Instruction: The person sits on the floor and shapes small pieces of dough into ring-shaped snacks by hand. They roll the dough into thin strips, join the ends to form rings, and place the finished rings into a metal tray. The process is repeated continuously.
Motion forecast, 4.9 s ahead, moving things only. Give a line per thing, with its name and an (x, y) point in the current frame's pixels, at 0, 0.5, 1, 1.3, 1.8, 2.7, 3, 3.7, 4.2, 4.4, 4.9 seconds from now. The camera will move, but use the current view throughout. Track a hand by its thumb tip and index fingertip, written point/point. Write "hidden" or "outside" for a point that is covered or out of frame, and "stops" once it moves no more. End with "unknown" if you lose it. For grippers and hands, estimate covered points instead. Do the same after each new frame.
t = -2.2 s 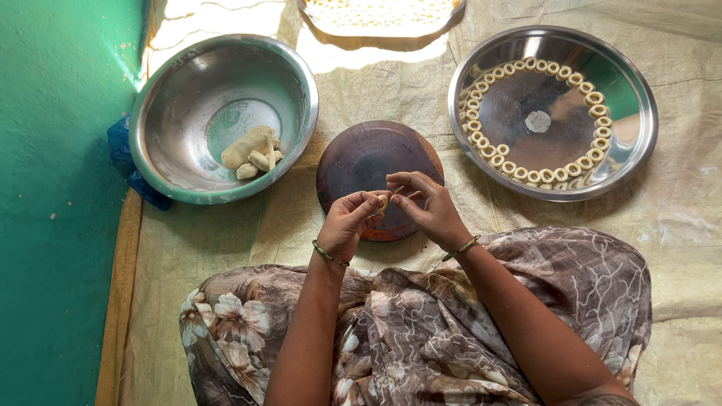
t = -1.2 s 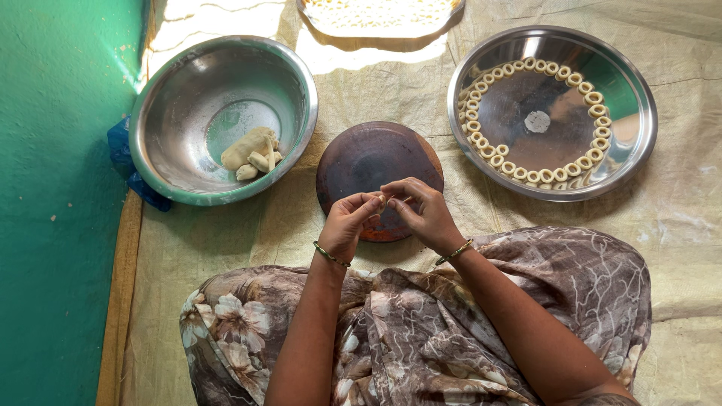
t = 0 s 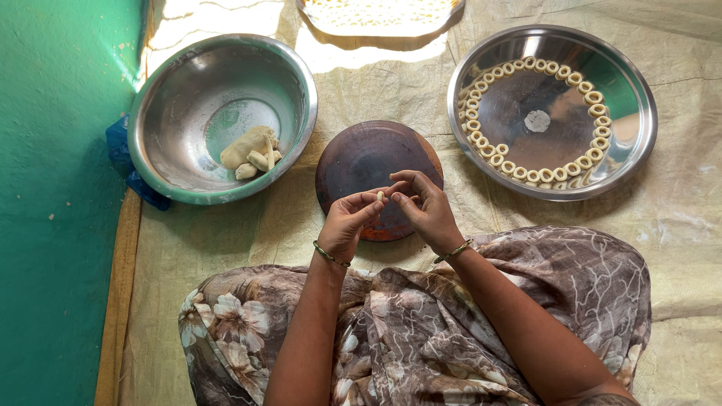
right hand: (393, 196)/(393, 180) (391, 197)/(389, 182) (396, 194)/(395, 179) (394, 196)/(391, 181) (393, 196)/(392, 180) (393, 197)/(392, 182) (393, 197)/(390, 183) (393, 200)/(392, 180) (387, 206)/(390, 182) stops

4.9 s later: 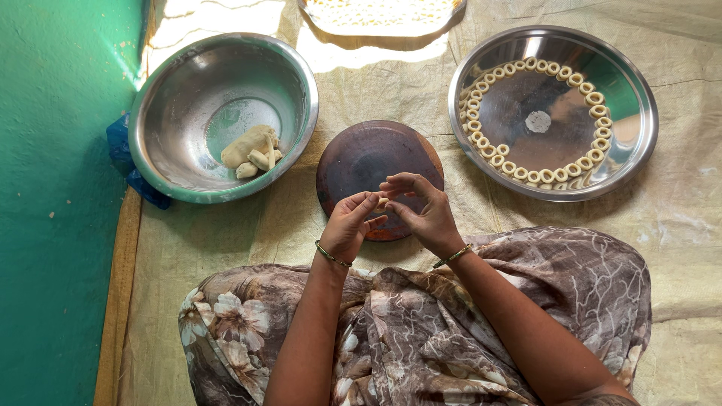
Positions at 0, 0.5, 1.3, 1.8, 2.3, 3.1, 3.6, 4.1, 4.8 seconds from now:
small dough ring: (382, 202) (382, 204) (378, 195) (375, 198) (372, 196) (374, 189) (374, 193) (376, 195) (379, 197)
left hand: (372, 196)/(381, 198) (372, 193)/(383, 199) (367, 190)/(375, 194) (363, 190)/(377, 193) (358, 192)/(374, 191) (368, 194)/(374, 190) stops
right hand: (387, 206)/(389, 181) (389, 203)/(390, 182) (395, 195)/(393, 182) stops

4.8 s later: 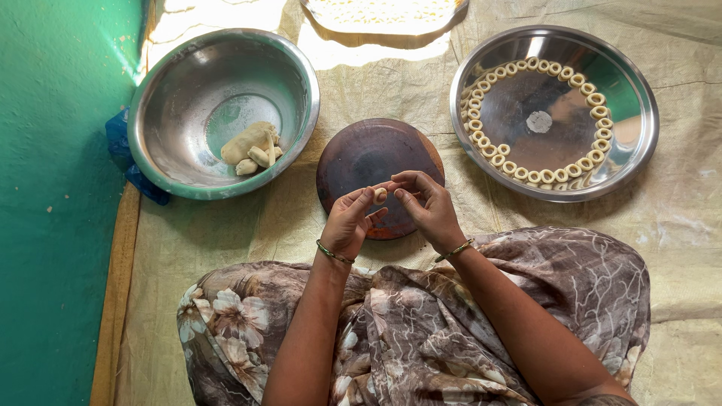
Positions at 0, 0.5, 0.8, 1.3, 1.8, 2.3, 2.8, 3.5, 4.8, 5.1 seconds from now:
small dough ring: (380, 195) (383, 196) (385, 197) (387, 198) (387, 199) (385, 197) (386, 198) (388, 197) (405, 181) (467, 164)
left hand: (369, 189)/(382, 189) (372, 189)/(383, 188) (374, 191)/(387, 192) (384, 199)/(392, 193) (382, 197)/(387, 199) (377, 195)/(381, 198) (378, 196)/(385, 196) (381, 202)/(383, 202) (395, 196)/(400, 192) (390, 193)/(396, 190)
right hand: (396, 193)/(393, 182) (392, 197)/(390, 184) (395, 197)/(392, 181) (399, 196)/(394, 181) (401, 195)/(394, 181) (401, 192)/(397, 178) (398, 194)/(394, 181) (400, 194)/(395, 181) (412, 184)/(409, 179) (487, 119)/(488, 113)

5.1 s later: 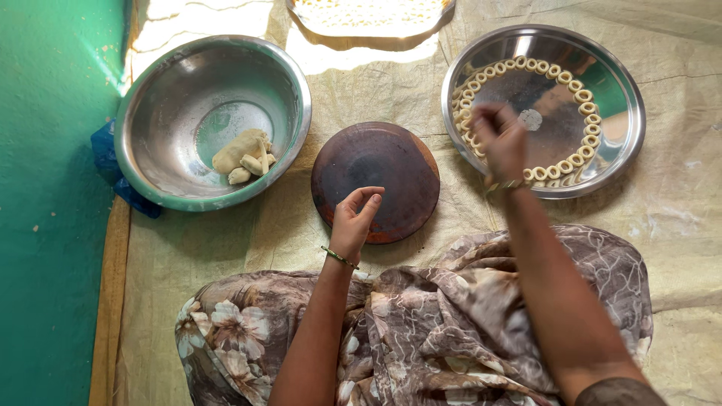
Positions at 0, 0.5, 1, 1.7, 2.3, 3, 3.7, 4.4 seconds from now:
small dough ring: (454, 162) (527, 138) (505, 158) (506, 160) hidden hidden hidden hidden
small dough ring: (472, 140) (472, 140) (472, 140) (472, 140) (480, 142) (495, 135) (496, 140) (496, 142)
right hand: (472, 117)/(472, 111) (529, 137)/(529, 133) (509, 155)/(510, 155) (512, 156)/(511, 152) (481, 140)/(481, 133) (499, 133)/(502, 124) (506, 136)/(500, 133) (502, 146)/(484, 137)

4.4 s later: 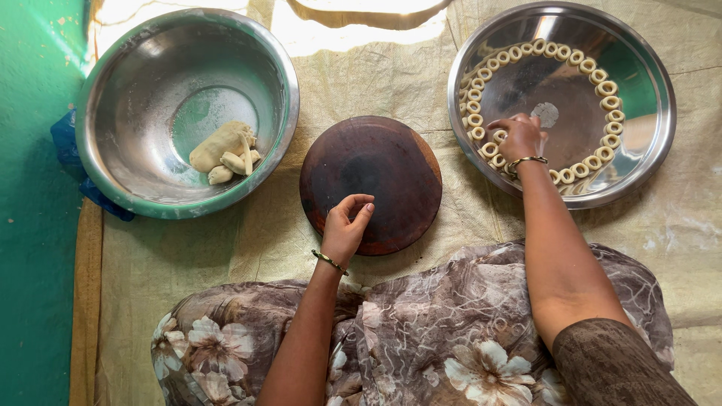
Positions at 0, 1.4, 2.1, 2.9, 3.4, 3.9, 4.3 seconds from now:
right hand: (507, 141)/(489, 130) (487, 147)/(476, 135) (481, 140)/(482, 132) (519, 141)/(517, 144) (518, 141)/(518, 144) (508, 135)/(506, 134) (494, 137)/(497, 132)

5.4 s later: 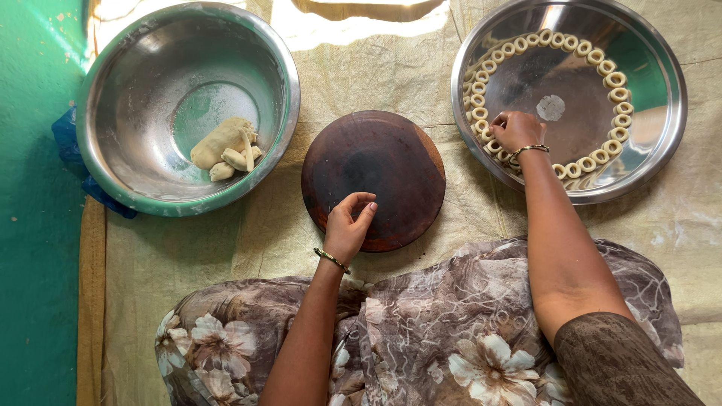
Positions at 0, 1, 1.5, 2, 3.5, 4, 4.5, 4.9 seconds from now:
left hand: (374, 204)/(375, 199) (375, 203)/(375, 197) (375, 202)/(374, 196) (374, 203)/(375, 198) (374, 203)/(374, 198) (370, 204)/(370, 199) (312, 187)/(313, 188) (291, 169)/(287, 175)
right hand: (491, 130)/(492, 130) (483, 127)/(495, 125) (482, 127)/(493, 127) (489, 128)/(492, 129) (505, 132)/(495, 122) (527, 141)/(515, 131) (497, 120)/(496, 117) (384, 193)/(388, 191)

